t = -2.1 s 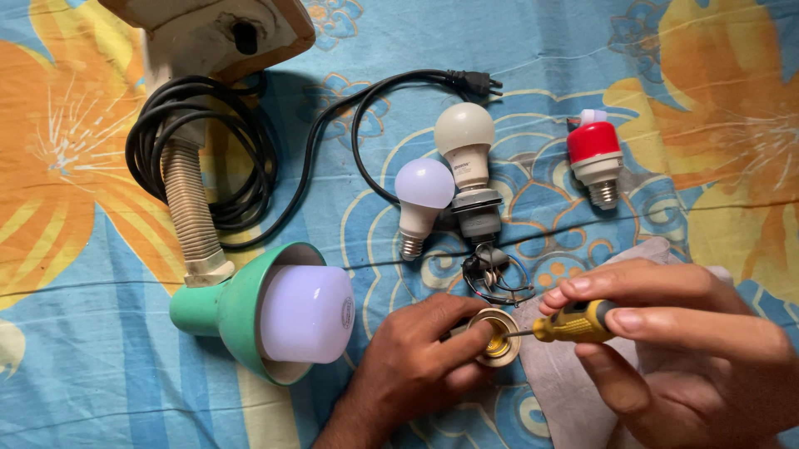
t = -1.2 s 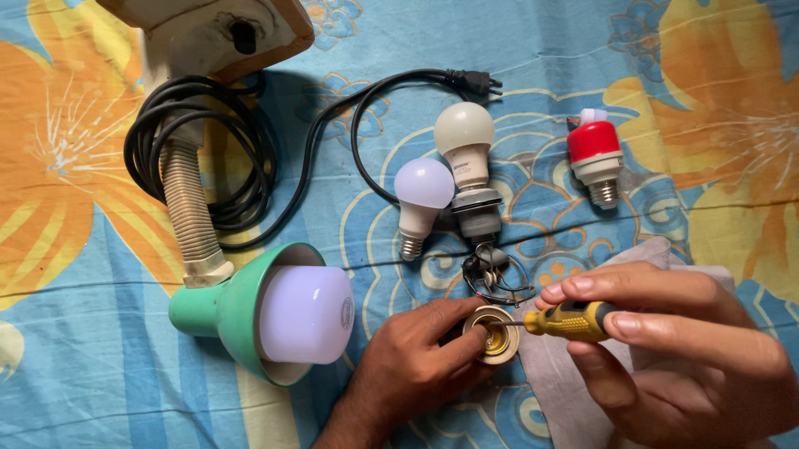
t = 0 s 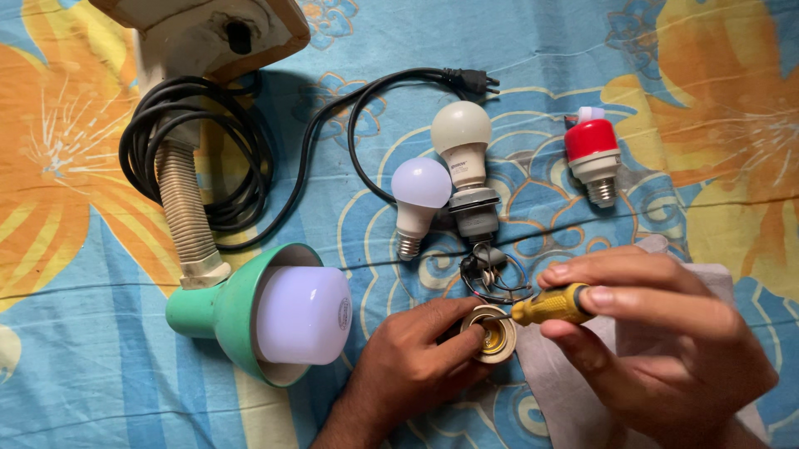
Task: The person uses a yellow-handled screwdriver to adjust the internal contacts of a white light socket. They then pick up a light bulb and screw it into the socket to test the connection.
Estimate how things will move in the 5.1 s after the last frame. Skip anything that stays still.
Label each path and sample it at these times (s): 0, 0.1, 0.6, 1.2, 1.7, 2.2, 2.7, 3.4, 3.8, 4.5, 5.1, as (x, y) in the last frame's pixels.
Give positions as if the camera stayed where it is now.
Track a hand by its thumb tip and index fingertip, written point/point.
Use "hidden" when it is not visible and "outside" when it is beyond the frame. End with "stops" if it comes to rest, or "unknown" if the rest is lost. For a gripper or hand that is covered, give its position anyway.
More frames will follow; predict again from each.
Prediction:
yellow-handled screwdriver: (547, 307) (547, 306) (540, 295) (533, 313) (540, 300) (546, 301) (542, 304) (540, 319) (552, 306) (574, 301) (612, 315)
left hand: (484, 366)/(478, 336) (485, 363)/(478, 334) (481, 359)/(482, 327) (488, 365)/(479, 314) (491, 364)/(483, 316) (491, 365)/(482, 312) (491, 365)/(486, 324) (489, 363)/(483, 331) (489, 362)/(482, 330) (492, 363)/(482, 328) (500, 365)/(485, 311)
right hand: (545, 322)/(610, 283) (568, 323)/(603, 283) (551, 317)/(596, 270) (543, 338)/(577, 304) (550, 320)/(588, 283) (561, 318)/(600, 281) (553, 320)/(592, 286) (536, 335)/(583, 309) (540, 313)/(611, 281) (571, 306)/(656, 277) (629, 321)/(695, 283)

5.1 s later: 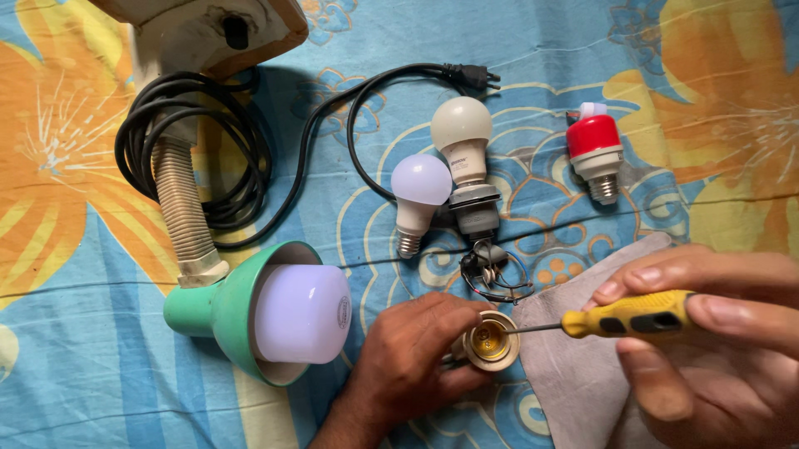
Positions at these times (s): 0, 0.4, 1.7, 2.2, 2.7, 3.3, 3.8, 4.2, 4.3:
yellow-handled screwdriver: (614, 319) (663, 310) (613, 296) (611, 297) (566, 292) (597, 298) (603, 346) (586, 339) (586, 339)
white light socket with brass interior: (491, 340) (489, 340) (470, 331) (463, 322) (486, 332) (482, 345) (469, 331) stops
left hand: (499, 367)/(485, 313) (493, 365)/(485, 309) (473, 357)/(476, 273) (472, 350)/(452, 266) (484, 358)/(486, 296) (491, 360)/(477, 314) (488, 342)/(457, 303) stops
right hand: (631, 325)/(701, 288) (695, 324)/(770, 291) (623, 293)/(686, 255) (624, 301)/(660, 252) (566, 318)/(551, 252) (587, 315)/(553, 270) (527, 355)/(509, 322) (520, 356)/(506, 331) (519, 355)/(504, 329)

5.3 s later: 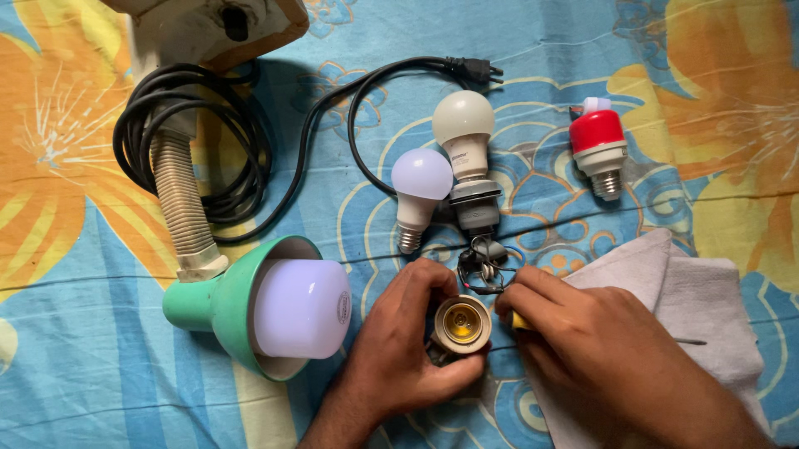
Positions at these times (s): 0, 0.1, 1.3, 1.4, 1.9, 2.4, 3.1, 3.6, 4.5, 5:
yellow-handled screwdriver: (587, 328) (591, 334) (550, 332) (565, 320) (690, 347) (569, 341) (562, 334) (567, 333) (561, 323) (570, 318)
white light socket with brass interior: (462, 324) (464, 327) (489, 342) (490, 339) (490, 336) stops
left hand: (478, 350)/(450, 286) (470, 350)/(453, 292) (483, 370)/(483, 309) (485, 371)/(481, 308) (487, 371)/(486, 320) (487, 364)/(478, 307) (489, 366)/(477, 309) (481, 366)/(478, 323) (489, 358)/(481, 332) (491, 356)/(480, 330)
right hand: (523, 344)/(511, 313) (530, 354)/(519, 324) (507, 347)/(501, 314) (545, 346)/(509, 284) (671, 376)/(705, 279) (532, 360)/(572, 292) (520, 349)/(565, 285) (537, 354)/(569, 285) (523, 335)/(561, 275) (547, 333)/(584, 273)

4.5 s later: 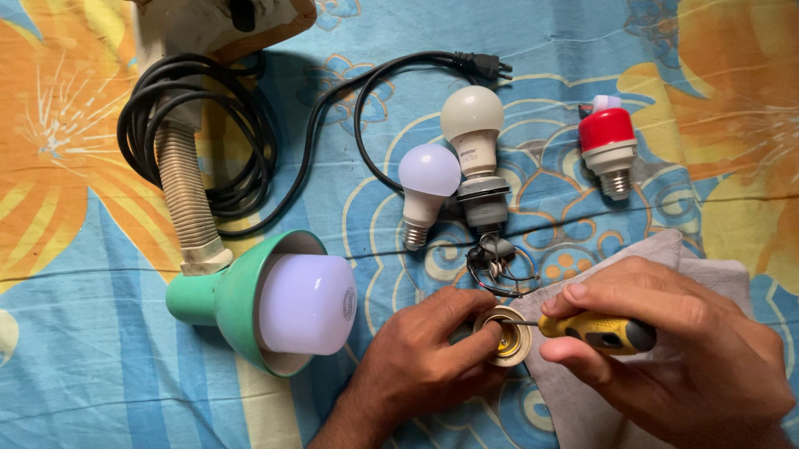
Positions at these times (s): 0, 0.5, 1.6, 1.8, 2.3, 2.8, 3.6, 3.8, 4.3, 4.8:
yellow-handled screwdriver: (583, 329) (590, 323) (584, 316) (585, 314) (589, 312) (591, 313) (590, 324) (587, 326) (585, 313) (591, 308)
right hand: (541, 340)/(585, 279) (565, 338)/(606, 277) (554, 327)/(595, 266) (555, 324)/(598, 265) (562, 324)/(605, 265) (562, 324)/(603, 265) (560, 339)/(597, 280) (561, 342)/(593, 280) (561, 324)/(595, 268) (566, 310)/(601, 262)

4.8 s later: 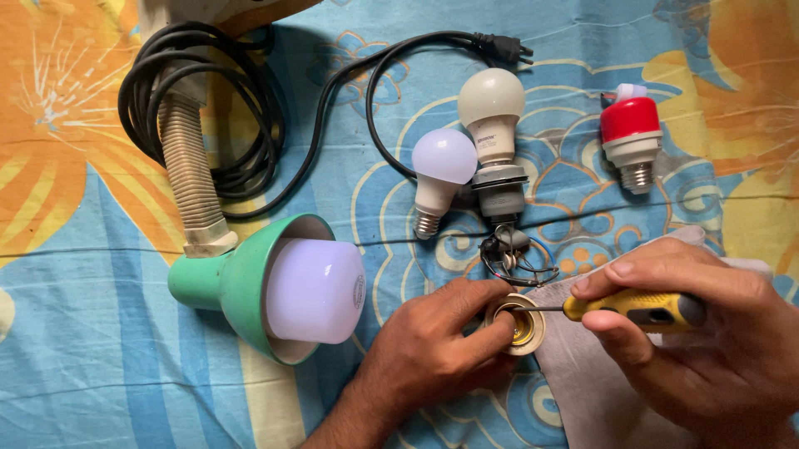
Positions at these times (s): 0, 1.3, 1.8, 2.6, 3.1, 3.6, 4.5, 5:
yellow-handled screwdriver: (617, 309) (623, 309) (621, 312) (622, 312) (621, 312) (617, 322) (615, 331) (606, 348)
left hand: (505, 360)/(502, 326) (508, 360)/(503, 328) (507, 358)/(502, 329) (510, 357)/(505, 330) (508, 355)/(509, 323) (506, 352)/(507, 321) (503, 360)/(511, 311) (510, 359)/(515, 304)
right hand: (589, 311)/(630, 262) (597, 308)/(643, 261) (597, 311)/(642, 265) (597, 313)/(637, 265) (592, 310)/(638, 265) (585, 329)/(622, 273) (584, 339)/(616, 284) (571, 361)/(602, 304)

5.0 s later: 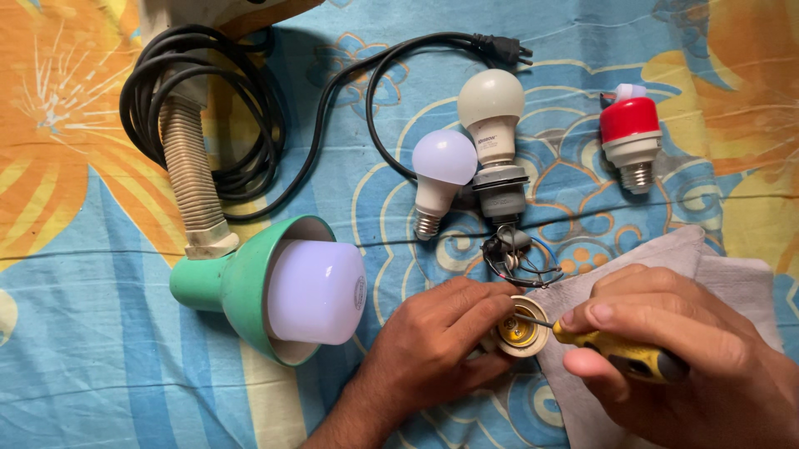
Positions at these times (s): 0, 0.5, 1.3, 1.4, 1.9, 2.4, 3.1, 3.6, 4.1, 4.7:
yellow-handled screwdriver: (605, 347) (609, 334) (590, 328) (587, 321) (573, 322) (558, 330) (559, 322) (565, 335) (560, 336) (577, 355)
right hand: (571, 360)/(601, 302) (582, 340)/(627, 284) (542, 339)/(607, 257) (554, 333)/(619, 229) (540, 337)/(586, 304) (548, 350)/(601, 320) (571, 335)/(596, 323) (553, 355)/(606, 331) (550, 370)/(590, 348) (579, 384)/(625, 380)

